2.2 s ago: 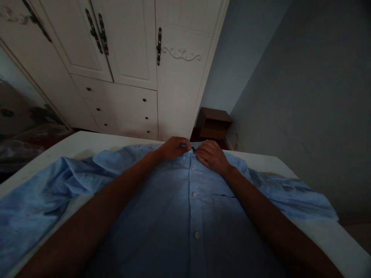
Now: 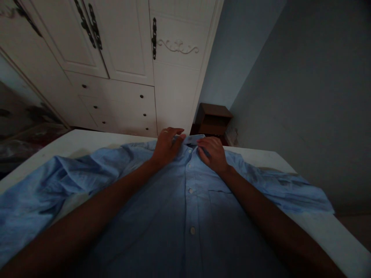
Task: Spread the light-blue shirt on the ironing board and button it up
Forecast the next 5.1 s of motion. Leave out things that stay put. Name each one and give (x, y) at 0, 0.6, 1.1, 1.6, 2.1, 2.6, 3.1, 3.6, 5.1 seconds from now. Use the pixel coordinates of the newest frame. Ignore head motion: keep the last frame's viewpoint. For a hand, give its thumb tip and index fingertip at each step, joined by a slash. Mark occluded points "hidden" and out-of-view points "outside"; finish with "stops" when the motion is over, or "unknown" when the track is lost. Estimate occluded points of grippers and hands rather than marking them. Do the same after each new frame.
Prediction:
light-blue button-up shirt: (187, 213) (185, 214) (185, 214) (184, 216) (185, 219) (187, 254) (186, 237) (189, 235) (190, 252)
left hand: (183, 135)/(183, 132) (143, 161)/(139, 151) outside outside/(50, 268) unknown
right hand: (199, 149)/(196, 147) (215, 168)/(217, 156) (283, 251)/(272, 223) (303, 269)/(295, 257) outside outside (226, 199)/(215, 182) (198, 179)/(198, 174) (204, 183)/(203, 184)

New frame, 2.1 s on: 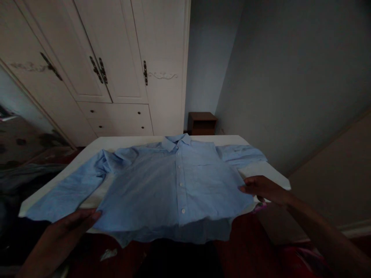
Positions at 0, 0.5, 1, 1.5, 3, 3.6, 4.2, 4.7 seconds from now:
light-blue button-up shirt: (178, 178) (179, 190) (180, 190) (182, 190) (182, 191) (181, 193) (181, 193) (183, 196)
right hand: (239, 188)/(250, 192) (243, 193)/(249, 198) (193, 151)/(187, 145) (180, 147)/(180, 147) (184, 149)/(183, 149) (183, 149)/(183, 149) (183, 149)/(183, 149) (182, 151)/(180, 151)

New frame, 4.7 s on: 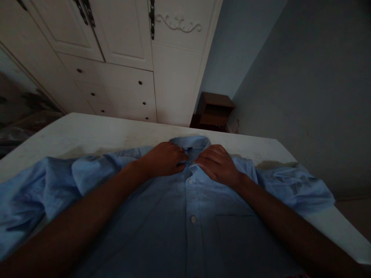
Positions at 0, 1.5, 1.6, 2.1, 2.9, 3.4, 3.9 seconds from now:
left hand: (184, 165)/(185, 163) (188, 166)/(193, 162) (187, 167)/(195, 164) (184, 167)/(192, 167) (195, 165)/(198, 163) (193, 166)/(201, 167) (195, 161)/(201, 163)
right hand: (198, 164)/(196, 164) (201, 167)/(199, 166) (201, 167)/(199, 166) (199, 173)/(202, 172) (201, 170)/(202, 170) (199, 172)/(201, 172) (200, 169)/(202, 168)

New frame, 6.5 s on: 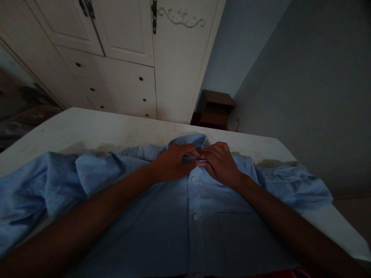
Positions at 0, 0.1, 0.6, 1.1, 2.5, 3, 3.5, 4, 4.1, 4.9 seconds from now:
right hand: (199, 162)/(201, 160) (200, 162)/(201, 160) (198, 163)/(202, 160) (202, 161)/(200, 160) (206, 166)/(205, 162) (206, 166)/(205, 163) (205, 166)/(204, 166) (204, 169)/(202, 167) stops

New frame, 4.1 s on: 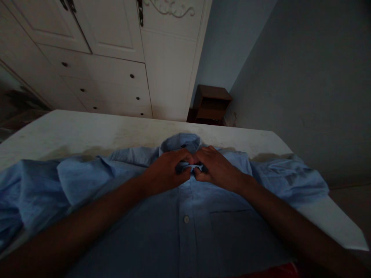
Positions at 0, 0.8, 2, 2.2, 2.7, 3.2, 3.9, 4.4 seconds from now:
left hand: (189, 169)/(193, 164) (192, 167)/(195, 165) (188, 168)/(191, 172) (188, 171)/(191, 177) (189, 165)/(195, 165) (190, 168)/(195, 168) (190, 166)/(197, 160) (195, 166)/(197, 159)
right hand: (195, 170)/(194, 167) (195, 168)/(193, 167) (203, 167)/(197, 163) (203, 170)/(197, 165) (200, 164)/(194, 153) (203, 166)/(195, 164) (202, 165)/(197, 162) (204, 166)/(199, 160)

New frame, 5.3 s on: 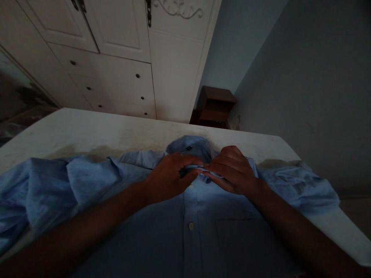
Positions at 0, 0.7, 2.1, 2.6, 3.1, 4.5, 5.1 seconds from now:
right hand: (205, 175)/(205, 169) (203, 171)/(201, 166) (206, 169)/(203, 166) (206, 169)/(202, 166) (205, 167)/(202, 165) (205, 172)/(204, 169) (204, 167)/(200, 165)

